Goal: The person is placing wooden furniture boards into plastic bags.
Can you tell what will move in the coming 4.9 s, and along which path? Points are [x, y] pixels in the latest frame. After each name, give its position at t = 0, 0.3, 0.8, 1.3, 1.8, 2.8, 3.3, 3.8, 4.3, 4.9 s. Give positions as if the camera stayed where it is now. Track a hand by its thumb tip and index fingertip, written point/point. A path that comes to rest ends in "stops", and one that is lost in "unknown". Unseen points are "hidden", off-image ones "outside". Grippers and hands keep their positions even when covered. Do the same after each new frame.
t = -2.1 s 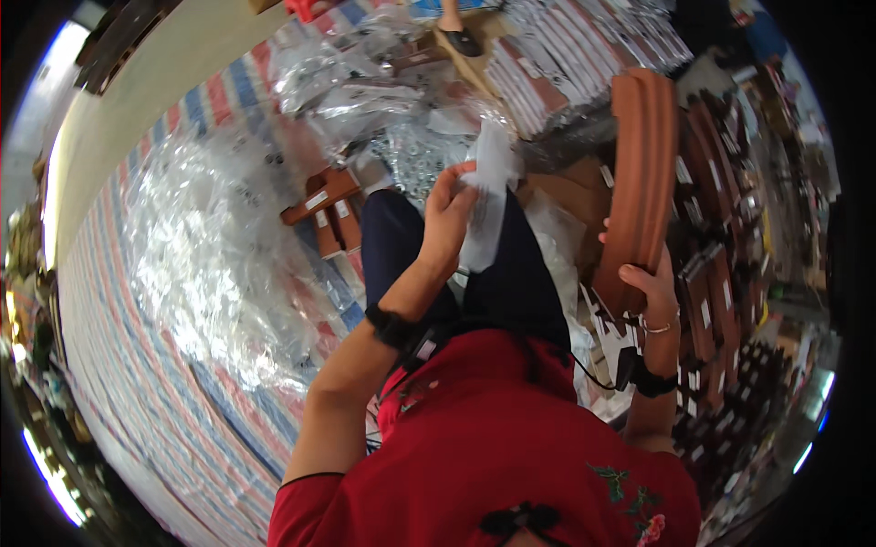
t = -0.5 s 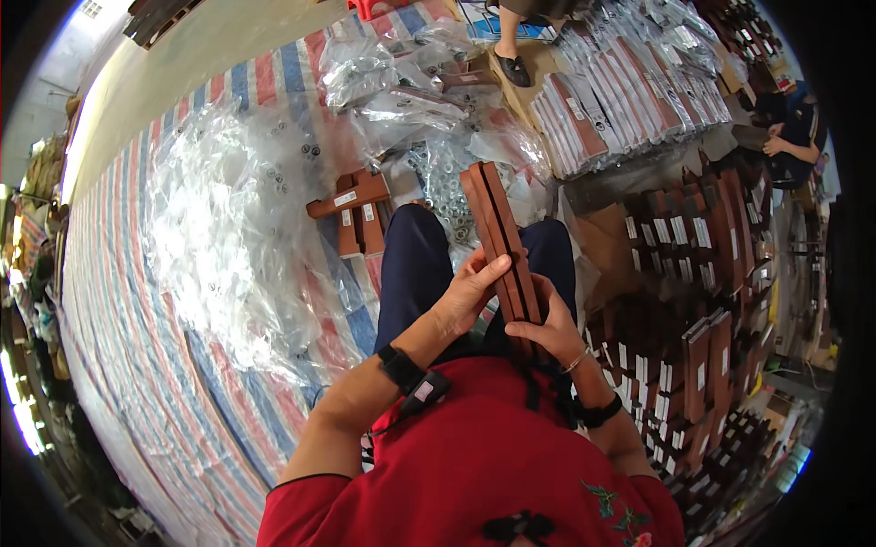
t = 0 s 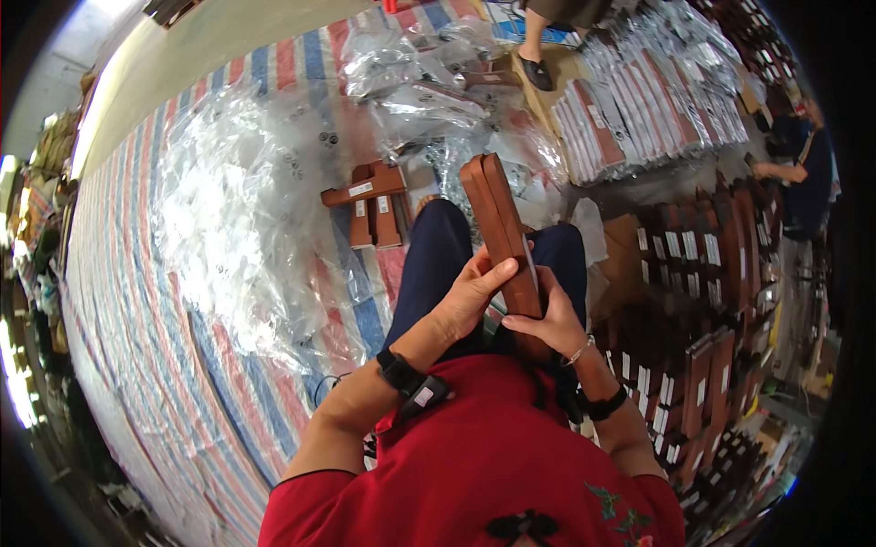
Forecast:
pair of brown wooden boards: [504, 246] [464, 226] [352, 211] [367, 250] [359, 259] [370, 222] stops
brown wooden board with label: hidden hidden [448, 102] [448, 102] [448, 102] [448, 102] [448, 102] [464, 120] [530, 137] [540, 201]
clear plastic bag: hidden hidden [429, 116] [429, 116] [429, 116] [429, 116] [429, 116] [429, 111] [507, 121] [514, 218]
left hand: [514, 262]/[519, 240] [421, 221]/[419, 212] [308, 225]/[308, 225] [328, 245]/[330, 247] [334, 255]/[328, 251] [449, 114]/[457, 112] [475, 144]/[469, 121] [466, 107]/[464, 109] [520, 117]/[526, 114] [488, 295]/[494, 280]
right hand: [506, 321]/[525, 268] [520, 267]/[522, 212] [531, 206]/[534, 170] [564, 250]/[572, 231] [551, 246]/[557, 229] [551, 244]/[553, 234] [548, 242]/[550, 229] [549, 241]/[551, 227] [568, 200]/[553, 202] [531, 259]/[521, 245]

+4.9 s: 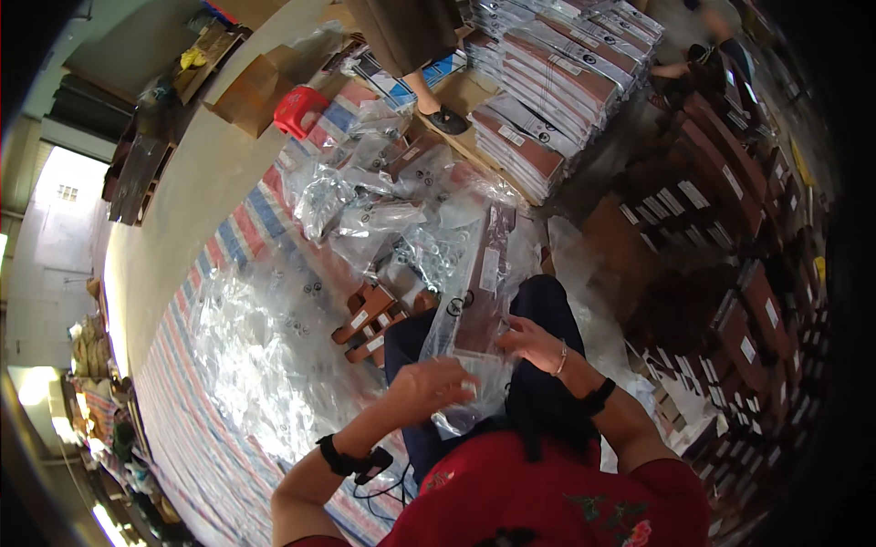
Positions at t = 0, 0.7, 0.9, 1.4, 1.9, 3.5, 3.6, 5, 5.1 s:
brown wooden board with label: [486, 280] [452, 345] [456, 329] [431, 358] [388, 347] [304, 398] [307, 392] [453, 330] [460, 325]
clear plastic bag: [472, 308] [459, 339] [475, 345] [464, 380] [426, 348] hidden hidden hidden hidden
left hand: [463, 404]/[465, 388] [427, 330]/[447, 302] [481, 376]/[483, 342] [343, 356]/[350, 321] [340, 349]/[359, 330] [264, 402]/[266, 393] [261, 396]/[265, 384] [420, 363]/[437, 344] [410, 368]/[436, 347]
right hand: [501, 342]/[490, 329] [523, 410]/[506, 374] [519, 404]/[511, 367] [529, 409]/[515, 371] [503, 336]/[501, 326] [434, 334]/[413, 317] [432, 343]/[409, 322] [484, 404]/[479, 362] [490, 401]/[484, 361]

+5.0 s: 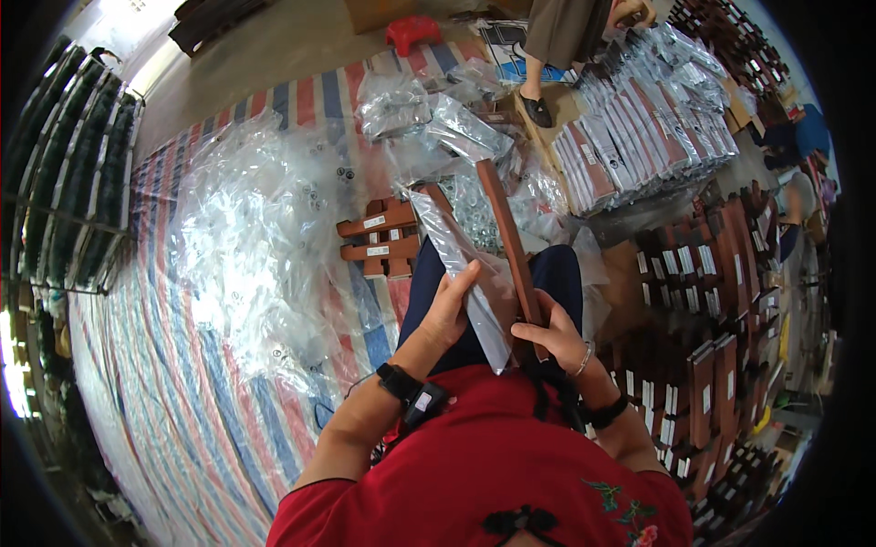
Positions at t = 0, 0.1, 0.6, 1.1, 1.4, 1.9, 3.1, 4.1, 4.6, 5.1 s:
brown wooden board with label: [512, 253] [523, 252] [485, 260] [383, 324] [504, 251] [501, 271] [488, 278] [680, 325] [621, 315] [635, 316]
brown wooden board: [463, 260] [466, 267] [470, 279] [474, 262] [475, 273] [471, 280] [471, 287] hidden hidden hidden
translucent white wrapping sheet: [465, 280] [471, 287] [463, 292] [427, 278] [433, 291] [438, 299] [448, 312] [588, 338] [561, 314] hidden
left hand: [476, 265]/[487, 261] [465, 265]/[486, 262] [469, 282]/[485, 273] [435, 260]/[487, 249] [446, 257]/[492, 252] [454, 268]/[487, 260] [472, 275]/[495, 266] [605, 351]/[610, 345] [591, 323]/[592, 315] [548, 255]/[546, 248]
right hand: [514, 329]/[516, 294] [524, 327]/[523, 294] [506, 335]/[504, 293] [460, 388]/[441, 332] [507, 329]/[530, 282] [511, 333]/[530, 296] [497, 343]/[518, 300] [646, 392]/[661, 358] [603, 364]/[601, 339] [605, 358]/[628, 337]

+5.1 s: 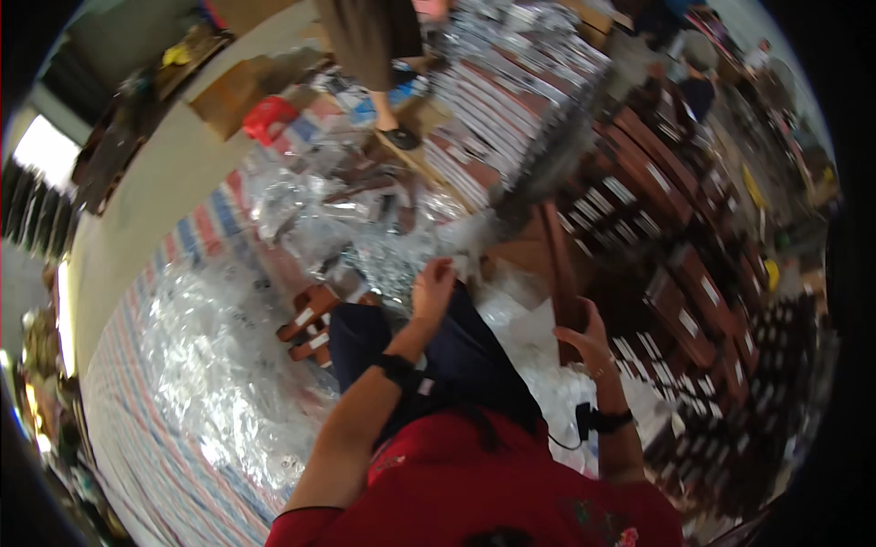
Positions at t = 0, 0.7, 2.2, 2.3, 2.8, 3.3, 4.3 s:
brown wooden board with label: [561, 280] [465, 291] [296, 334] [304, 338] [309, 339] [297, 326] [297, 326]
brown boards in white wrapping: hidden hidden [358, 191] [358, 191] [358, 191] [358, 191] [338, 203]
left hand: [452, 268]/[451, 262] [475, 292]/[486, 281] [302, 345]/[292, 346] [310, 348]/[301, 348] [313, 350]/[310, 348] [331, 275]/[323, 275] [325, 192]/[333, 192]
right hand: [557, 334]/[574, 301] [497, 359]/[508, 310] [511, 257]/[511, 254] [486, 259]/[486, 253] [477, 270]/[482, 260] [465, 278]/[472, 267] [454, 283]/[458, 262]

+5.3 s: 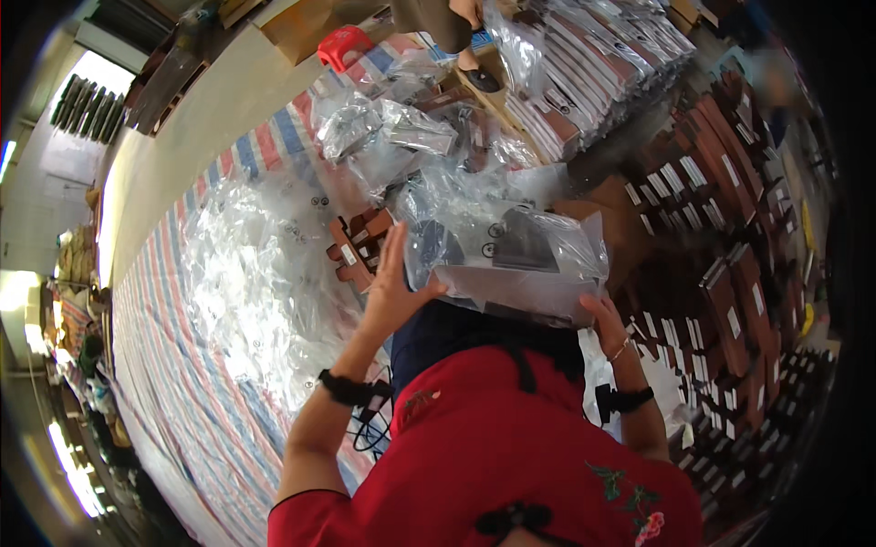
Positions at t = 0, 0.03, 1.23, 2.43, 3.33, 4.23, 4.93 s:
brown boards in white wrapping: [509, 291] [508, 292] [519, 291] [518, 285] [506, 284] [504, 277] [430, 241]
clear plastic bag: [504, 249] [505, 249] [487, 260] [491, 264] [481, 262] [560, 281] [531, 224]
left hand: [407, 259]/[384, 224] [421, 266]/[399, 230] [372, 251]/[371, 250] [386, 281]/[376, 280] [415, 293]/[432, 258] [430, 278]/[435, 259] [356, 266]/[363, 257]
right hand: [584, 300]/[573, 288] [584, 301]/[574, 290] [590, 299]/[584, 296] [589, 295]/[579, 291] [588, 297]/[578, 287] [617, 326]/[612, 329] [563, 228]/[559, 234]

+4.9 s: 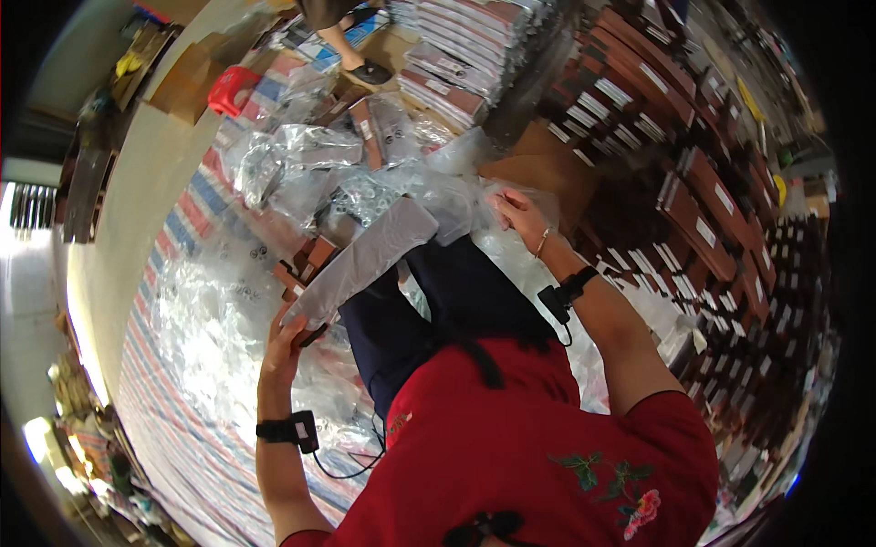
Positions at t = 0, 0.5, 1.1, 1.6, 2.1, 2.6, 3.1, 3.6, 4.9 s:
brown boards in white wrapping: [363, 263] [292, 283] [254, 334] [244, 365] [356, 330] [392, 265] [395, 256] [428, 292] [453, 275]
clear plastic bag: [458, 205] [380, 161] [287, 196] hidden hidden hidden hidden hidden hidden
left hand: [301, 317]/[306, 302] [262, 353]/[275, 348] [268, 411]/[275, 401] [268, 449]/[265, 430] [279, 356]/[291, 329] [391, 297]/[396, 299] [397, 281]/[399, 275] [438, 322]/[450, 328] [458, 273]/[450, 240]
right hand: [492, 198]/[491, 205] [393, 150]/[403, 143] [317, 227]/[311, 226] [327, 350]/[297, 321] [448, 295]/[423, 258] [474, 280]/[463, 253] [479, 271]/[459, 264] [512, 275]/[496, 277] [475, 280]/[473, 266]

